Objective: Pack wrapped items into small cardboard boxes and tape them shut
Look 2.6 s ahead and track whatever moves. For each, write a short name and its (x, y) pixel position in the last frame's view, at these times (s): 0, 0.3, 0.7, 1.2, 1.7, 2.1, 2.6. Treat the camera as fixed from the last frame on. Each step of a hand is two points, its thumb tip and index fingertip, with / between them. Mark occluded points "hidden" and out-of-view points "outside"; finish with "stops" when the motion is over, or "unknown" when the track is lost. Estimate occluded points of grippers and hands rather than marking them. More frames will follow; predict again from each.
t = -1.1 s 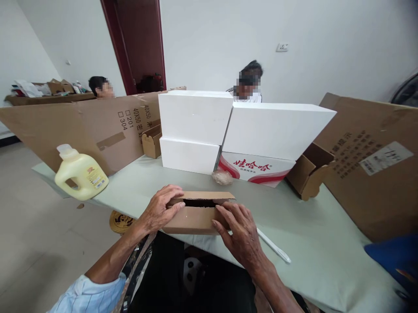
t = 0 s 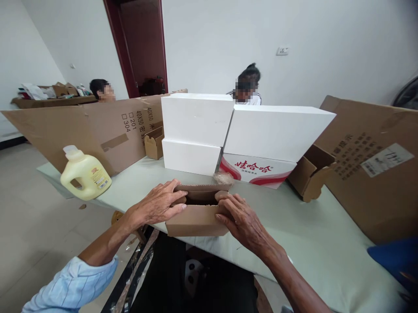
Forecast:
small brown cardboard box: (196, 213) (196, 213) (196, 215) (203, 214) (200, 213) (202, 212) (213, 216)
left hand: (183, 204)/(187, 196) (184, 197)/(182, 201) (188, 206)/(182, 202) (171, 231)/(170, 196) (178, 200)/(154, 185) (181, 195)/(152, 175) (178, 201)/(167, 188)
right hand: (217, 212)/(218, 211) (219, 218)/(220, 223) (219, 225)/(218, 226) (228, 221)/(231, 206) (229, 220)/(237, 206) (228, 229)/(237, 242) (249, 253)/(251, 264)

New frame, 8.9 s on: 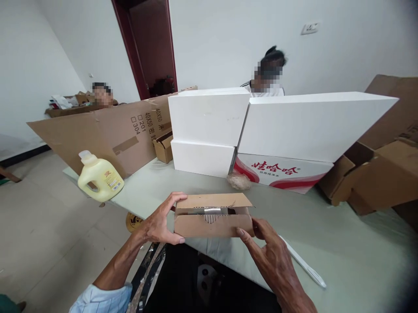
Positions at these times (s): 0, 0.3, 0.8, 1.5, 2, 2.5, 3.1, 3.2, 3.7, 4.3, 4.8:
strip of clear tape: (214, 211) (210, 205) (213, 205) (212, 202) (212, 200) (214, 200) (220, 189) (225, 185) (260, 176) hidden hidden
left hand: (182, 240)/(188, 198) (182, 235)/(186, 194) (183, 236)/(189, 195) (183, 236)/(189, 194) (184, 236)/(189, 194) (185, 239)/(192, 202) (182, 236)/(192, 208) stops
right hand: (240, 227)/(244, 218) (235, 221)/(237, 205) (225, 214)/(222, 206) (225, 202)/(213, 200) (219, 196)/(215, 200) (218, 197)/(216, 202) (222, 184)/(222, 191) (226, 180)/(226, 187) (264, 174)/(259, 177) (245, 178)/(242, 179) (238, 184)/(237, 177)

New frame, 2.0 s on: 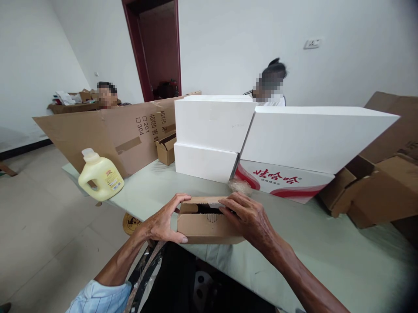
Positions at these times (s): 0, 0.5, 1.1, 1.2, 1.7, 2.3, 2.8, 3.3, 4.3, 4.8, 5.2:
small brown cardboard box: (208, 221) (209, 222) (214, 221) (214, 222) (213, 223) (214, 225) (214, 224) (220, 222) (223, 218) (219, 222) (218, 225)
strip of clear tape: (216, 206) (217, 206) (224, 195) (229, 191) (263, 184) hidden hidden hidden hidden hidden hidden
left hand: (186, 241)/(192, 199) (186, 244)/(195, 207) (183, 241)/(195, 213) (182, 240)/(194, 212) (181, 239)/(194, 214) (178, 241)/(193, 214) (180, 242)/(194, 215) (183, 247)/(197, 214) (193, 247)/(199, 207) (187, 239)/(201, 216) (185, 247)/(204, 206)
right hand: (223, 203)/(219, 206) (221, 203)/(219, 208) (226, 191)/(225, 198) (231, 186)/(229, 193) (267, 182)/(261, 185) (247, 185)/(243, 186) (239, 190)/(238, 183) (237, 191)/(238, 181) (255, 197)/(248, 185) (255, 232)/(250, 205) (249, 238)/(245, 228)

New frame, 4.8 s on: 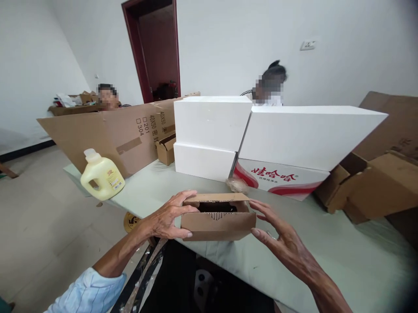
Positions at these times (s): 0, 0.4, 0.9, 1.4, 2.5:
left hand: (188, 235)/(200, 212) (185, 242)/(203, 202) (180, 248)/(203, 204) (182, 243)/(190, 198) (194, 202)/(177, 183)
right hand: (252, 226)/(247, 201) (247, 231)/(242, 222) (242, 243)/(225, 233) (250, 234)/(247, 214) (250, 229)/(245, 225)

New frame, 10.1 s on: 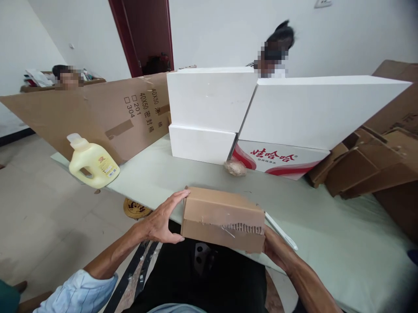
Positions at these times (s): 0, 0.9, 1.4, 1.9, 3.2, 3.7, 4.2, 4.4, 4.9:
small brown cardboard box: (223, 221) (215, 201) (214, 202) (213, 205) (210, 205) (210, 204) (213, 206) (206, 205) (206, 204)
white utility knife: (281, 231) (271, 222) (236, 206) (215, 199) (212, 198) (267, 206) (279, 229) (285, 242) (285, 242)
left hand: (181, 237)/(188, 192) (186, 220)/(188, 190) (187, 220)/(191, 198) (183, 223)/(189, 201) (180, 224)/(188, 204) (179, 225)/(188, 201) (181, 227)/(193, 202) (178, 226)/(190, 200) (192, 210)/(197, 198)
right hand: (251, 218)/(238, 219) (277, 228)/(277, 231) (257, 210)/(248, 210) (240, 200)/(241, 207) (224, 192)/(239, 202) (276, 211)/(278, 214) (252, 211)/(250, 202) (237, 210)/(236, 197) (226, 205)/(222, 200)

